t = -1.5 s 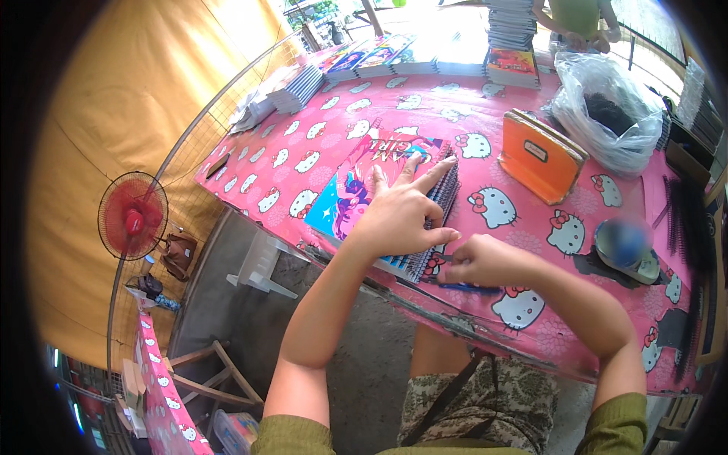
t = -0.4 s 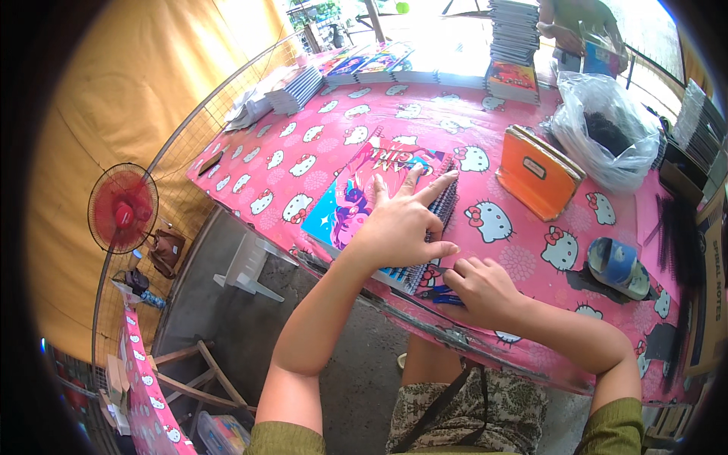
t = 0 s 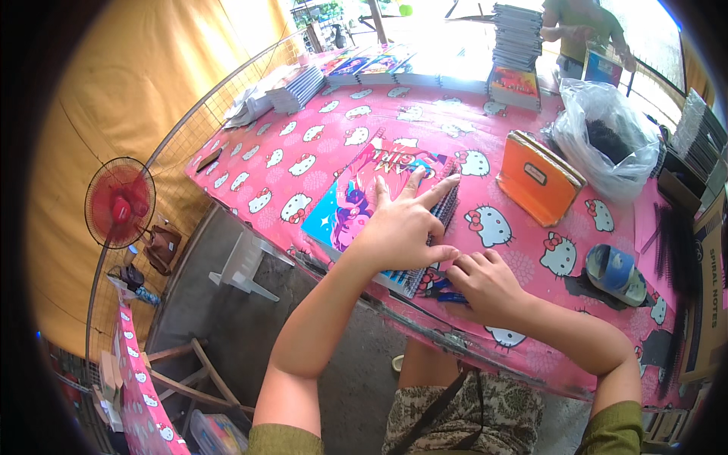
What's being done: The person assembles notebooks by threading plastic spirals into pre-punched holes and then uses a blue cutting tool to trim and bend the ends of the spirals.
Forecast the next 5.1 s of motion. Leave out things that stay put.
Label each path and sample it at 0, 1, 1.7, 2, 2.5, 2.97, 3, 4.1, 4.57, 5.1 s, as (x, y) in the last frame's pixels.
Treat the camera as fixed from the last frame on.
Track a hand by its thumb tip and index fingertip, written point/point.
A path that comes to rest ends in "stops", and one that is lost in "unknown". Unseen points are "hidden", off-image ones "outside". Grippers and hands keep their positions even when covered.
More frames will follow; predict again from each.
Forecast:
stack of Glam Girl spiral notebooks: (375, 214) (375, 214) (449, 209) (445, 193) (405, 186) (409, 204) (410, 207) (416, 207) stops
blue-handled cutting pliers: (446, 291) (517, 300) (527, 260) (513, 225) (479, 155) (518, 266) (513, 273) (479, 272) stops
left hand: (448, 257)/(428, 245) (268, 205)/(292, 200) (418, 267)/(434, 248) (315, 214)/(331, 212) (314, 160)/(335, 170) (314, 218)/(360, 216) (314, 220)/(357, 220) (430, 279)/(415, 282) (426, 277)/(409, 275) (434, 282)/(412, 274)
right hand: (449, 305)/(452, 271) (521, 307)/(521, 300) (540, 219)/(511, 240) (523, 183)/(496, 196) (466, 157)/(460, 162) (518, 284)/(517, 259) (512, 288)/(513, 262) (470, 288)/(505, 264) (466, 296)/(497, 274) (468, 291)/(499, 270)

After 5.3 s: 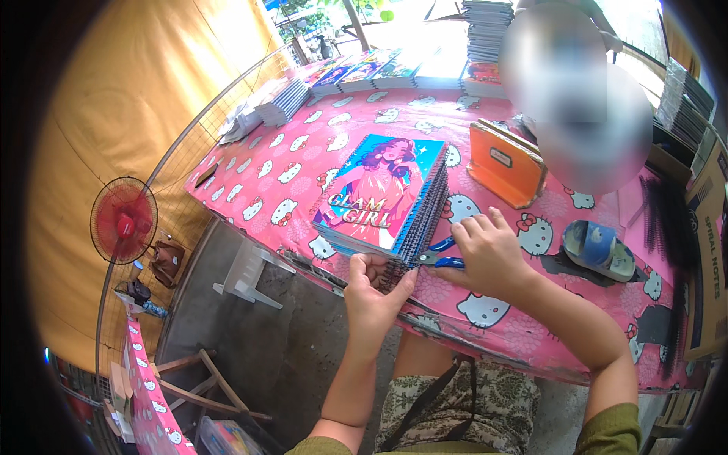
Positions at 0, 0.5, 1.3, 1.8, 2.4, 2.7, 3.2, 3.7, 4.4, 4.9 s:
blue-handled cutting pliers: (439, 255) (438, 261) (449, 265) (443, 267) (442, 272) (441, 270) (504, 218) (500, 254) (475, 235) (437, 255)
bunch of black spiral offcuts: (388, 278) (392, 281) (395, 285) (394, 287) (393, 288) (395, 290) (475, 312) hidden hidden hidden
left hand: (408, 270)/(385, 262) (406, 273)/(386, 263) (410, 279)/(388, 269) (410, 282)/(386, 270) (410, 283)/(390, 275) (411, 287)/(387, 277) (491, 312)/(472, 286) (603, 88)/(582, 86) (466, 180)/(441, 138) (442, 195)/(448, 175)
right hand: (435, 266)/(465, 239) (437, 276)/(465, 248) (441, 278)/(470, 255) (441, 281)/(466, 255) (442, 291)/(469, 271) (441, 283)/(463, 254) (503, 203)/(483, 244) (490, 210)/(467, 226) (479, 229)/(468, 233) (436, 273)/(440, 238)

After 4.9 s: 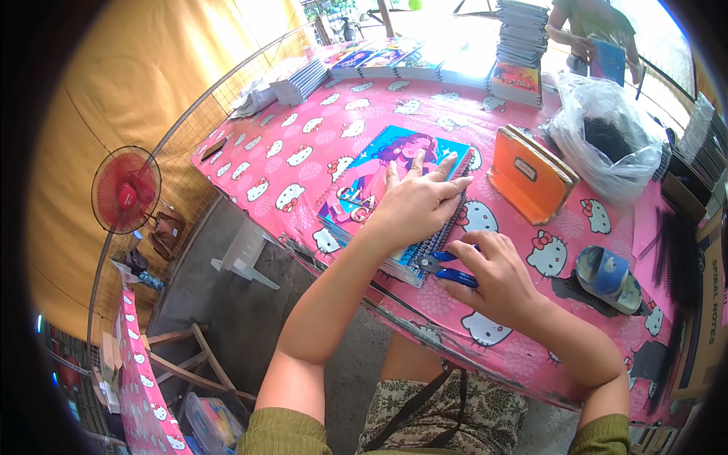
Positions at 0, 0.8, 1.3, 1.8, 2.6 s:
blue-handled cutting pliers: (448, 266) (455, 268) (453, 282) (458, 278) (451, 274)
left hand: (460, 202)/(468, 181) (442, 216)/(466, 183) (440, 230)/(471, 185) (439, 235)/(467, 190) (434, 237)/(465, 195)
right hand: (444, 285)/(454, 249) (453, 287)/(460, 250) (450, 269)/(458, 277) (450, 282)/(456, 267) (449, 287)/(462, 272)

